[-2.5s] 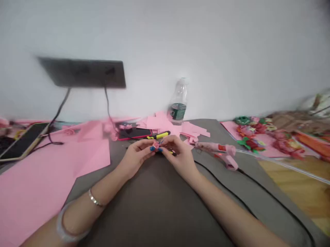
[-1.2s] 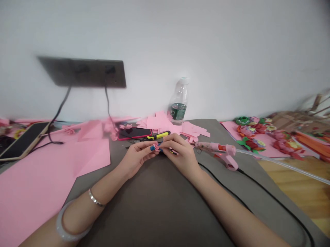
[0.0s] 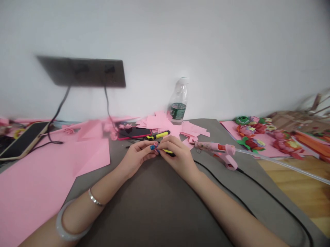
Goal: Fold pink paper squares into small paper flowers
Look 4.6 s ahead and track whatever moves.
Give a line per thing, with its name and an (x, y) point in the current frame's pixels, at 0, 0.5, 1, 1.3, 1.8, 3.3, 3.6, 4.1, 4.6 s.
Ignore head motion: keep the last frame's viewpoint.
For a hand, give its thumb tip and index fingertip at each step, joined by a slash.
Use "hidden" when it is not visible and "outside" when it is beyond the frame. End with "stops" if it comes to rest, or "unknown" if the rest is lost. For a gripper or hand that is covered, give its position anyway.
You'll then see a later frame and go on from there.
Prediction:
left hand: (155, 145)/(157, 143) (156, 146)/(157, 142) (156, 146)/(157, 149) (157, 146)/(159, 149) (157, 150)/(157, 156) (160, 154)/(162, 149) (158, 153)/(161, 148) (159, 152)/(161, 144) (160, 154)/(164, 151)

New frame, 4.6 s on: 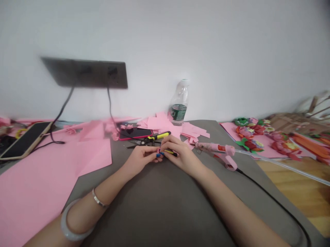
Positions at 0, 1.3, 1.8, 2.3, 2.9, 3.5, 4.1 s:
small pink paper flower: (159, 152) (159, 158) (158, 153) (157, 149) stops
left hand: (162, 154)/(166, 151) (160, 160)/(163, 160) (161, 158)/(160, 153) (160, 152)/(159, 147) (160, 150)/(158, 143) (162, 152)/(158, 146) (159, 148)/(156, 146)
right hand: (163, 151)/(160, 155) (163, 158)/(161, 164) (160, 153)/(163, 152) (158, 150)/(160, 149) (161, 147)/(162, 145) (161, 146)/(162, 148) (160, 146)/(160, 149)

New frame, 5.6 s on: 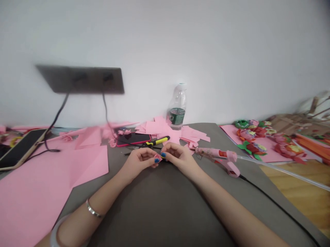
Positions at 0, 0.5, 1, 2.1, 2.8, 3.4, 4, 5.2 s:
left hand: (161, 159)/(159, 158) (161, 159)/(161, 156) (161, 160)/(160, 157) (162, 160)/(159, 159) (162, 166)/(161, 163) (160, 161)/(161, 159) (161, 160)/(161, 159) (161, 164)/(163, 161)
right hand: (161, 153)/(163, 155) (161, 155)/(161, 157) (160, 154)/(164, 155) (158, 157)/(163, 158) (162, 159)/(164, 157) (166, 147)/(166, 149) (160, 155)/(164, 156) (162, 158)/(165, 157)

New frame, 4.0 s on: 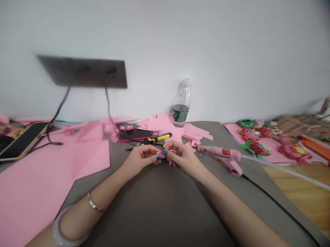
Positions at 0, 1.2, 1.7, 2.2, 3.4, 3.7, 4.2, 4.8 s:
small pink paper flower: (161, 155) (162, 158) (161, 156) (162, 157) (163, 162) (163, 159) (160, 154) (154, 150)
left hand: (162, 156)/(162, 155) (162, 160)/(164, 157) (163, 157)/(161, 156) (162, 159)/(161, 157) (163, 163)/(164, 162) (162, 160)/(162, 158) (160, 152)/(161, 155) (154, 147)/(150, 151)
right hand: (162, 151)/(165, 152) (164, 155)/(166, 154) (162, 154)/(165, 153) (161, 154)/(165, 156) (163, 158)/(166, 156) (164, 152)/(166, 152) (162, 151)/(163, 151) (167, 145)/(164, 147)

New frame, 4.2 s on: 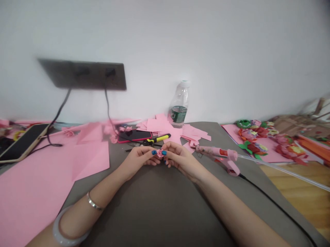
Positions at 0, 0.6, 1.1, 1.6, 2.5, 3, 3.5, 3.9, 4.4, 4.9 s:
small pink paper flower: (159, 154) (153, 150) (113, 140) (114, 144) stops
pink paper square: (91, 132) (91, 132) (91, 132) (91, 132) (91, 132) (91, 132) (90, 132) (154, 157) (155, 155) (156, 153)
left hand: (158, 152)/(160, 155) (153, 148)/(149, 151) (110, 139)/(106, 143) unknown
right hand: (161, 152)/(162, 152) (165, 145)/(163, 148) (163, 147)/(162, 149) (168, 142)/(166, 147) (166, 151)/(163, 147) (159, 163)/(153, 151) (159, 163)/(153, 152) (157, 154)/(154, 150) (158, 152)/(157, 152) (160, 149)/(158, 145)

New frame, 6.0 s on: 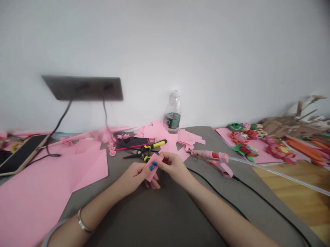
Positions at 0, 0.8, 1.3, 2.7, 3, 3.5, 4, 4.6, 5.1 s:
pink paper square: (153, 167) (151, 171) (151, 171) (149, 174) (153, 169) (153, 168) (150, 174) (149, 176) (150, 181)
left hand: (155, 163)/(156, 179) (150, 162)/(151, 172) (150, 162)/(152, 171) (151, 161)/(151, 171) (156, 166)/(156, 171) (159, 173)/(155, 170) (151, 162)/(154, 173) (151, 162)/(155, 169) (154, 168)/(146, 180)

